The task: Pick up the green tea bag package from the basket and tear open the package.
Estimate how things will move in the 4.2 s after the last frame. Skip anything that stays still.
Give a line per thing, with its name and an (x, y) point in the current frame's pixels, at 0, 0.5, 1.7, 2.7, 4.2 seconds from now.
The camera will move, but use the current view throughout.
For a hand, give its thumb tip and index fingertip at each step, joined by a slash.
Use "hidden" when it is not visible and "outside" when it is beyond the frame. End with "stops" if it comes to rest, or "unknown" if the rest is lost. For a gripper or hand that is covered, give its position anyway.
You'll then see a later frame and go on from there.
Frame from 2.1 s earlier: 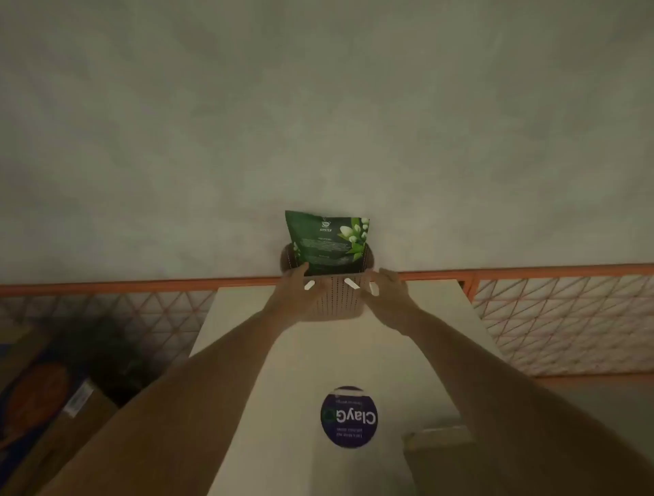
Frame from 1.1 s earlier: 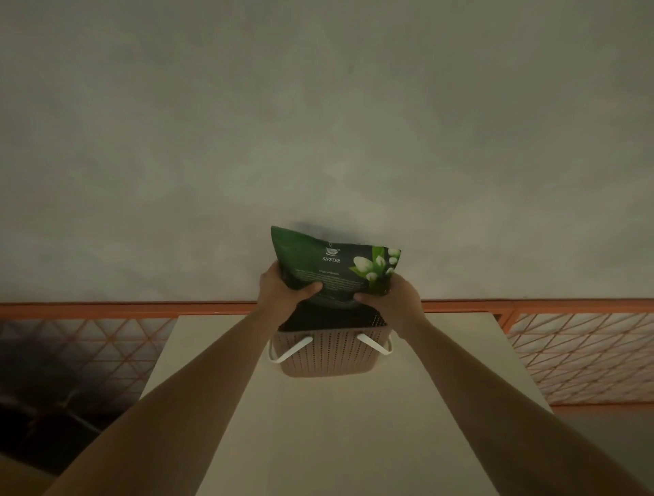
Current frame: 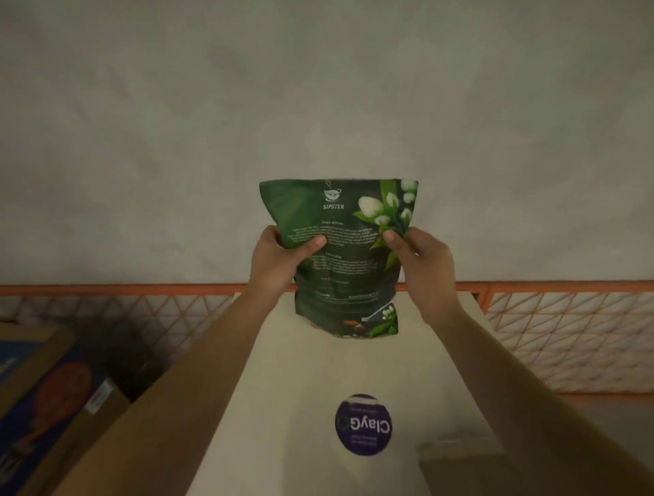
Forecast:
green tea bag package: (344, 257) (342, 424) outside outside outside
left hand: (324, 238)/(297, 231) (327, 411)/(299, 382) (359, 437)/(352, 448) (348, 461)/(356, 477) (359, 490)/outside
right hand: (390, 230)/(397, 252) (390, 419)/(385, 428) (371, 494)/(355, 479) outside/(359, 487) outside

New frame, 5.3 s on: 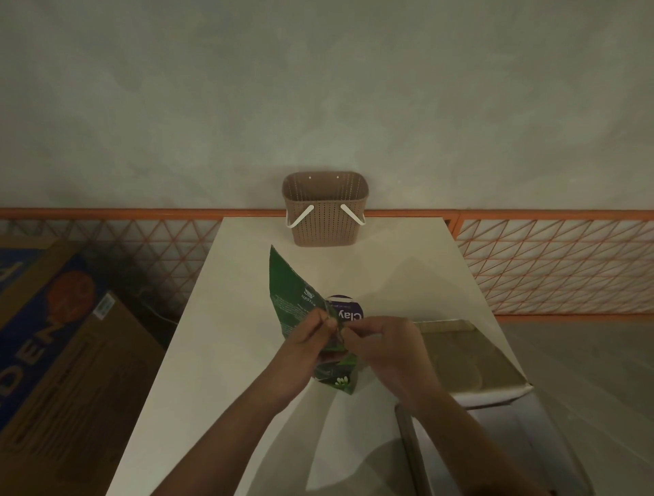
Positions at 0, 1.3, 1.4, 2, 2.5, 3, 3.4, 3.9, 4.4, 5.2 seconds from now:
green tea bag package: (315, 317) (328, 327) (328, 328) (328, 332) (329, 335) (331, 339) (333, 341) (336, 344) (339, 342) (333, 344)
left hand: (333, 321)/(335, 336) (333, 299)/(341, 317) (331, 301)/(341, 320) (327, 313)/(343, 314) (323, 296)/(326, 315) (320, 307)/(330, 316) (313, 281)/(324, 297) (319, 291)/(336, 299) (320, 296)/(336, 297) (318, 275)/(333, 293)
right hand: (338, 331)/(336, 327) (337, 326)/(332, 314) (335, 325)/(329, 312) (343, 323)/(334, 337) (338, 321)/(330, 322) (338, 319)/(325, 318) (336, 321)/(325, 322) (335, 312)/(326, 310) (338, 313)/(324, 313) (328, 295)/(324, 287)

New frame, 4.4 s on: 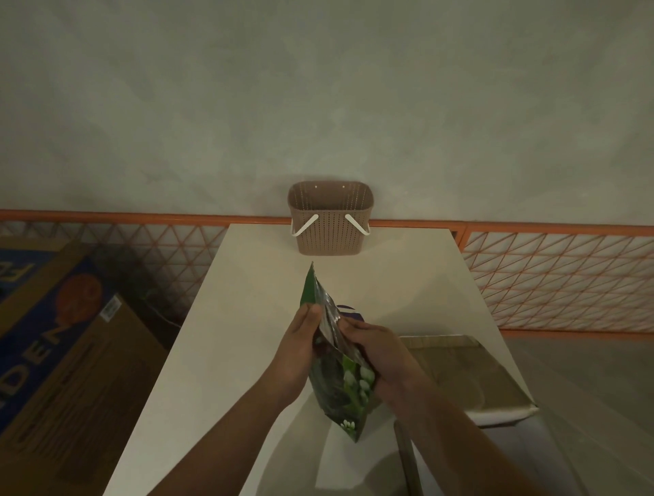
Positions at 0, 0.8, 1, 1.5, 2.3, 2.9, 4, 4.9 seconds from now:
green tea bag package: (336, 356) (329, 358) (331, 361) (339, 362) (339, 364) (342, 364) (325, 348) (327, 347)
left hand: (319, 307)/(335, 309) (317, 286)/(332, 305) (317, 291)/(332, 307) (322, 294)/(335, 308) (327, 282)/(336, 302) (331, 279)/(337, 293) (303, 306)/(306, 270) (301, 329)/(295, 284)
right hand: (336, 326)/(322, 326) (327, 307)/(322, 300) (332, 309)/(323, 308) (341, 313)/(325, 307) (337, 307)/(328, 299) (339, 300)/(330, 296) (349, 327)/(357, 306) (357, 332)/(372, 297)

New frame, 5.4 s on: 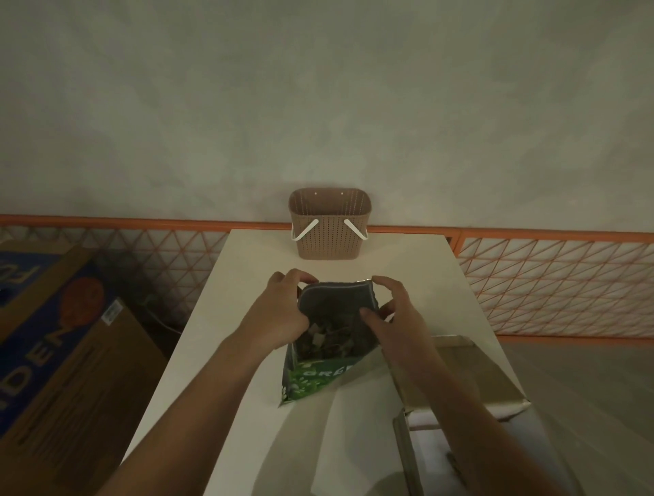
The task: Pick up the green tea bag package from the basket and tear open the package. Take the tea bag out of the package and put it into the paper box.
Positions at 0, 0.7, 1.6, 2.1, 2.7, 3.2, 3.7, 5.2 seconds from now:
green tea bag package: (330, 337) (335, 330) (341, 357) (336, 348) (385, 356) (402, 386) (395, 424) (351, 404)
pair of pyramid tea bags: hidden hidden hidden (337, 338) (459, 337) (454, 454) (434, 464) (434, 464)
left hand: (309, 320)/(312, 278) (313, 291)/(306, 286) (324, 312)/(323, 310) (318, 306)/(316, 304) (360, 310)/(356, 310) (378, 339)/(374, 337) (379, 374)/(376, 375) (330, 364)/(350, 357)
right hand: (362, 309)/(375, 275) (380, 307)/(385, 302) (313, 358)/(324, 356) (349, 335)/(341, 342) (469, 311)/(460, 314) (456, 427)/(453, 436) (455, 404)/(452, 390) (365, 390)/(358, 385)

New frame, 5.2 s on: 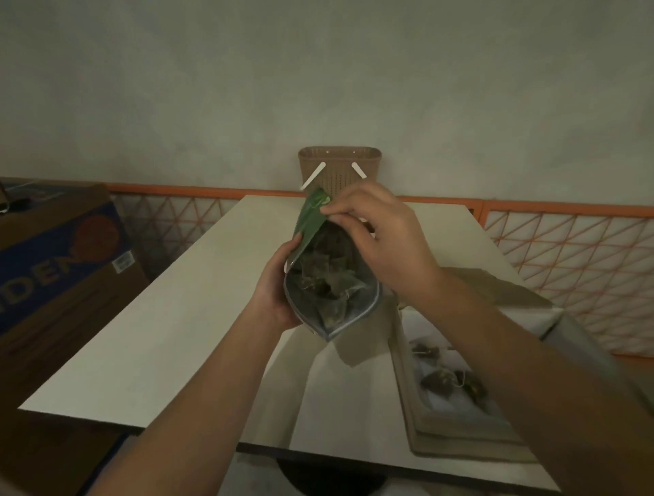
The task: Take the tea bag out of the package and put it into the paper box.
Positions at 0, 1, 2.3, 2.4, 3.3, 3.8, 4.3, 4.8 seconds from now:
green tea bag package: (329, 268) (341, 264) (354, 249) (358, 250) (375, 250) (367, 249) stops
pyramid tea bag: hidden hidden (409, 261) (425, 252) (441, 379) (440, 390) (440, 390) hidden
pyramid tea bag: hidden hidden hidden hidden hidden (384, 291) (443, 300) (440, 379)
left hand: (311, 235)/(338, 244) (316, 238)/(349, 242) (339, 245)/(377, 249) (343, 246)/(381, 249) (355, 249)/(391, 246) (346, 250)/(386, 250) (346, 251)/(382, 247) (345, 252)/(381, 249)
right hand: (336, 211)/(329, 207) (351, 207)/(342, 198) (413, 260)/(415, 263) (435, 250)/(436, 253) (433, 358)/(431, 354) (384, 306)/(384, 276) (445, 301)/(456, 299) (433, 313)/(431, 318)

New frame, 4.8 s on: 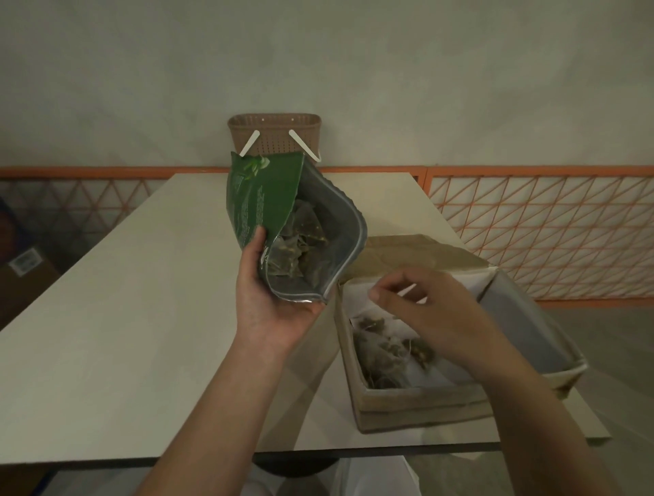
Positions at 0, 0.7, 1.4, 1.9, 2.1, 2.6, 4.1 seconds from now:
green tea bag package: (293, 224) (278, 213) (289, 224) (282, 224) (280, 222) (277, 213) (275, 216)
pyramid tea bag: hidden (263, 257) (414, 276) (376, 334) hidden hidden hidden
pyramid tea bag: hidden hidden hidden hidden (272, 254) (267, 253) (383, 364)
left hand: (271, 228)/(313, 221) (250, 224)/(298, 220) (261, 226)/(302, 228) (251, 225)/(295, 223) (249, 224)/(298, 222) (249, 223)/(294, 214) (246, 218)/(293, 213)
right hand: (370, 287)/(369, 292) (265, 264)/(274, 250) (390, 280)/(393, 275) (367, 264)/(370, 262) (314, 248)/(314, 246) (273, 252)/(270, 240) (301, 230)/(289, 226)

